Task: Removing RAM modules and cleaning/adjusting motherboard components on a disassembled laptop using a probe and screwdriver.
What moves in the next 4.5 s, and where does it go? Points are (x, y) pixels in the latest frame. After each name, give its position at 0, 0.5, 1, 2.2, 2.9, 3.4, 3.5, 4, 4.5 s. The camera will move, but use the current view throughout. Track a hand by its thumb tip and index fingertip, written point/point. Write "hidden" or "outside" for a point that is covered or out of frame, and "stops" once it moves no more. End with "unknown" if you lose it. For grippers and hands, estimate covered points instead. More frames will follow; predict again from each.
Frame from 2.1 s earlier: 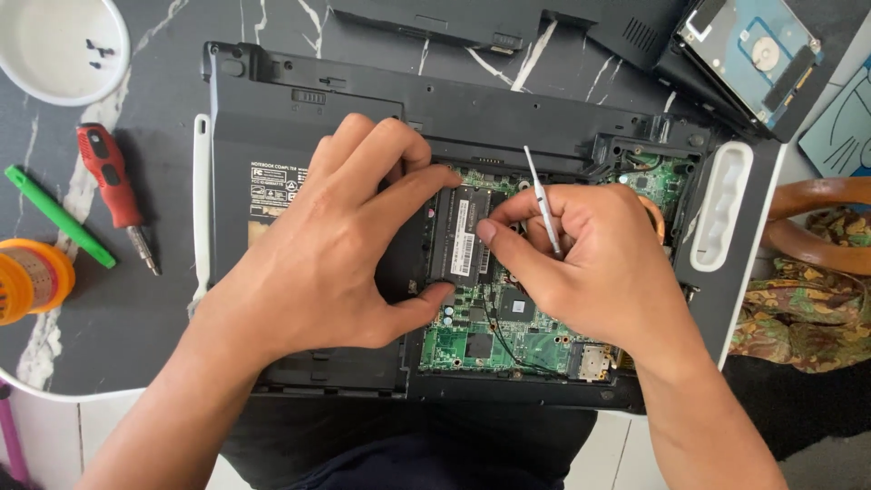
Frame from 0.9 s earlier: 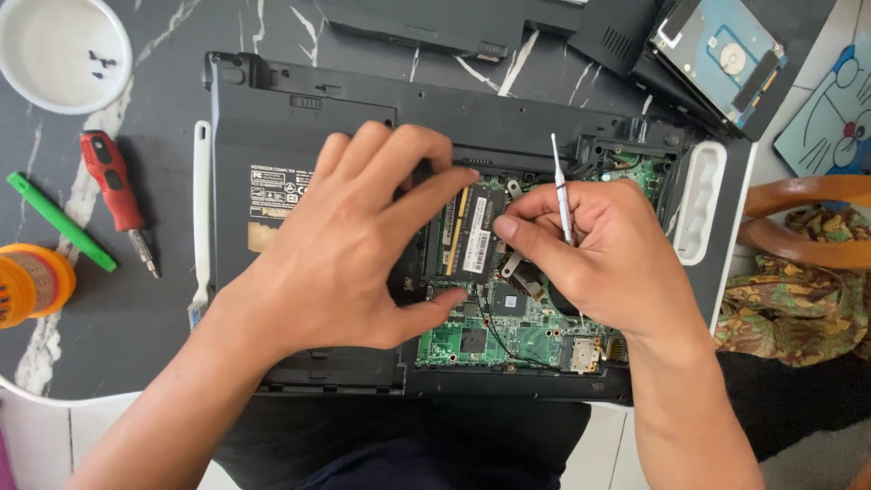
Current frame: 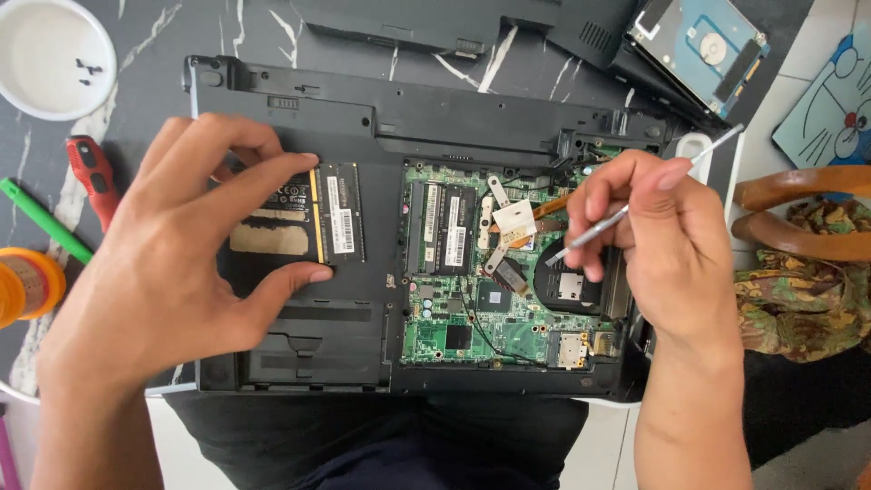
thin silver metal probe: (640, 201) (612, 191) (628, 183) (623, 184) (636, 156) (509, 238) (503, 239) (505, 219) (505, 261)
white toothbrush: (193, 210) (193, 210) (193, 210) (193, 210) (131, 226) (484, 230) (478, 229) (497, 199) (502, 248)
left hand: (305, 272)/(308, 171) (436, 291)/(441, 193) (449, 287)/(442, 215) (149, 299)/(137, 286) (125, 295)/(103, 279) (443, 243)/(474, 229) (449, 252)/(476, 204) (437, 284)/(429, 146) (440, 284)/(430, 142)
right hand: (669, 162)/(590, 212) (585, 189)/(573, 192) (606, 179)/(579, 187) (617, 182)/(582, 222) (619, 183)/(577, 223) (489, 263)/(497, 218) (512, 244)/(498, 215) (551, 221)/(497, 195) (559, 248)/(497, 250)

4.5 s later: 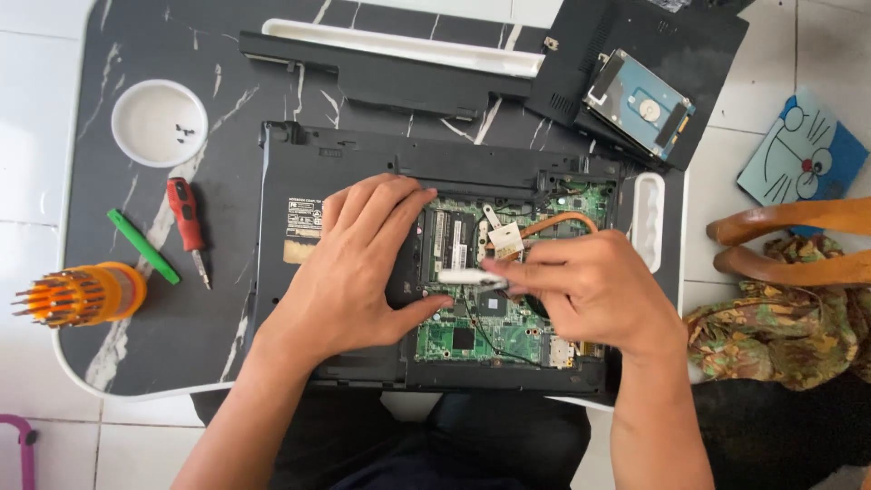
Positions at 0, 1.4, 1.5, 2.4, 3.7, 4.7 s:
thin silver metal probe: (495, 287) hidden hidden hidden hidden (612, 189)
white toothbrush: (493, 278) (485, 234) (484, 236) (481, 266) (480, 256) (153, 209)
left hand: (443, 305)/(432, 194) (446, 290)/(437, 203) (445, 288)/(438, 205) (441, 289)/(437, 206) (456, 286)/(449, 223) (131, 260)/(122, 243)
right hand: (539, 277)/(488, 277) (522, 244)/(480, 228) (521, 244)/(478, 228) (516, 265)/(475, 259) (512, 259)/(472, 252) (602, 204)/(574, 211)

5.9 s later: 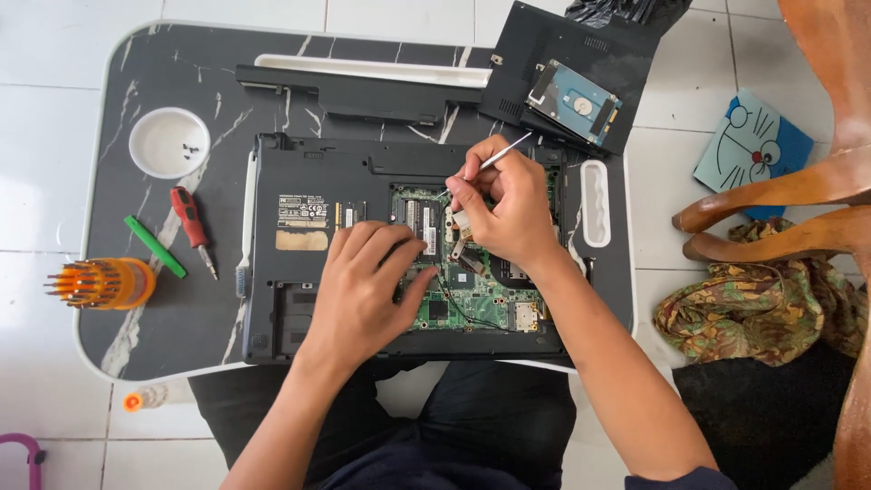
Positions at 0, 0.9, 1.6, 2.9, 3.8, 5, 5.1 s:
thin silver metal probe: (486, 163) (483, 166) (485, 164) (473, 197) (466, 199) (470, 179) (481, 175)
left hand: (428, 262)/(427, 246) (429, 257)/(433, 258) (431, 256)/(435, 257) (426, 262)/(426, 256) (418, 260)/(428, 254) (427, 269)/(432, 193) (426, 266)/(430, 202)
right hand: (451, 178)/(468, 182) (449, 178)/(463, 184) (451, 174)/(465, 184) (441, 231)/(462, 232) (437, 231)/(457, 237) (455, 190)/(441, 185) (466, 186)/(450, 176)

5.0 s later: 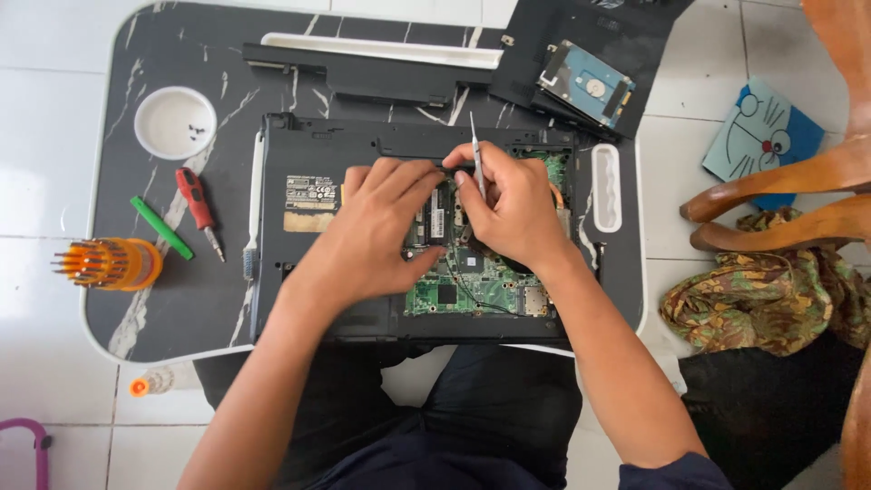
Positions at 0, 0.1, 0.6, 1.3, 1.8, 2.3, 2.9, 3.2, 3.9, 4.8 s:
black RAM module with white label: (438, 218) (437, 218) (440, 216) (447, 217) (450, 219) (467, 227) (463, 216) (453, 215) (335, 194) (420, 218)
thin silver metal probe: (479, 163) (491, 160) (502, 169) (495, 182) (489, 182) (485, 184) (483, 187) (480, 184) (472, 196) (460, 201)
left hand: (435, 254)/(441, 177) (434, 252)/(438, 187) (446, 251)/(446, 185) (450, 252)/(450, 184) (449, 253)/(453, 183) (466, 261)/(474, 189) (455, 249)/(466, 180) (451, 245)/(461, 167) (344, 216)/(320, 160) (418, 256)/(421, 202)
right hand: (464, 175)/(450, 169) (475, 171)/(460, 160) (497, 179)/(494, 167) (495, 184)/(487, 175) (487, 184)/(486, 175) (481, 181)/(482, 175) (482, 189)/(493, 182) (481, 189)/(492, 182) (472, 197)/(480, 193) (461, 198)/(474, 194)

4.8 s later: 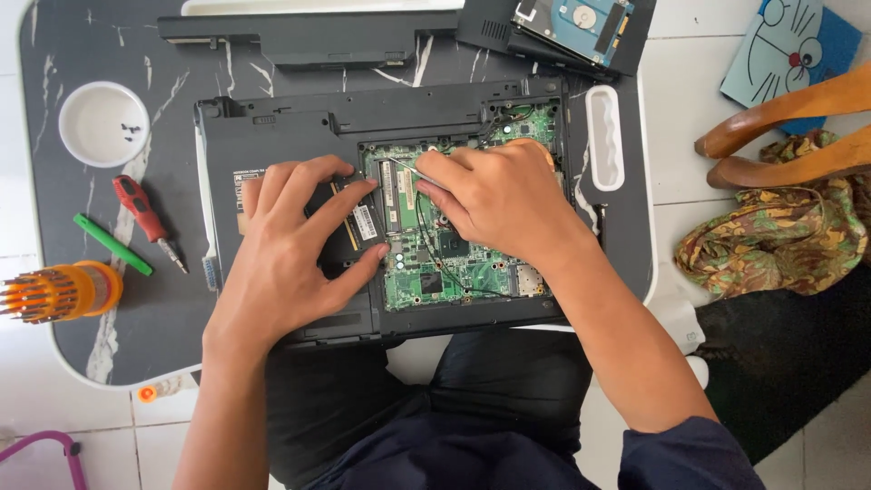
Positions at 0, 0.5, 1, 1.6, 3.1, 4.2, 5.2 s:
black RAM module with white label: (358, 218) (214, 208) (168, 232) stops
thin silver metal probe: (425, 177) (438, 165) (463, 131) (465, 121) (527, 141) (558, 142) (516, 178)
left hand: (380, 248)/(373, 187) (250, 215)/(193, 168) (194, 253)/(163, 200) (296, 249)/(288, 200) (423, 242)/(415, 210) (442, 243)/(438, 202) (450, 274)/(443, 252)
right hand: (425, 173)/(439, 168) (429, 171)/(437, 166) (452, 155)/(452, 173) (453, 144)/(455, 166) (499, 156)/(502, 143) (528, 148)/(539, 150) (485, 198)/(504, 200)

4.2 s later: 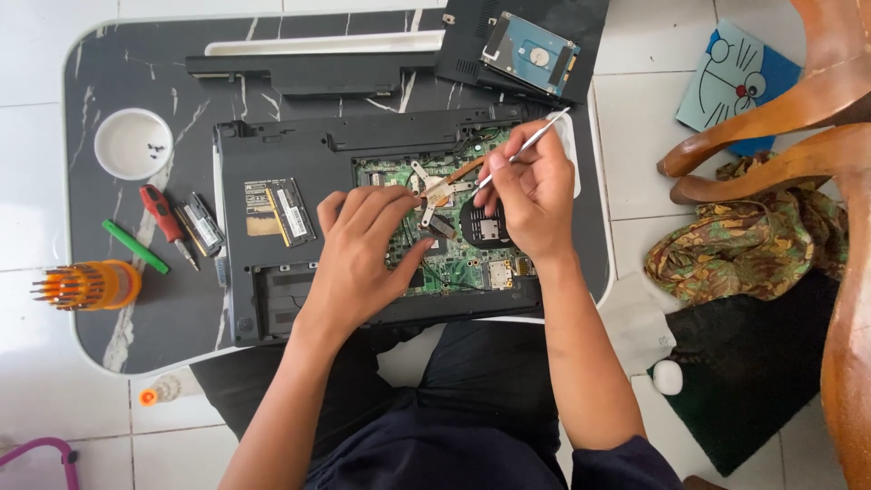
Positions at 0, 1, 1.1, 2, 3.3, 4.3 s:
thin silver metal probe: (521, 148) (489, 179) (489, 178) (487, 177) (482, 184) (489, 153)
left hand: (429, 236)/(424, 199) (436, 263)/(429, 242) (438, 266)/(429, 241) (384, 253)/(369, 232) (376, 235)/(360, 166) (377, 288)/(354, 290)
right hand: (497, 154)/(507, 156) (464, 196)/(480, 198) (465, 197)/(478, 201) (463, 194)/(476, 197) (450, 202)/(444, 192) (478, 160)/(458, 174)

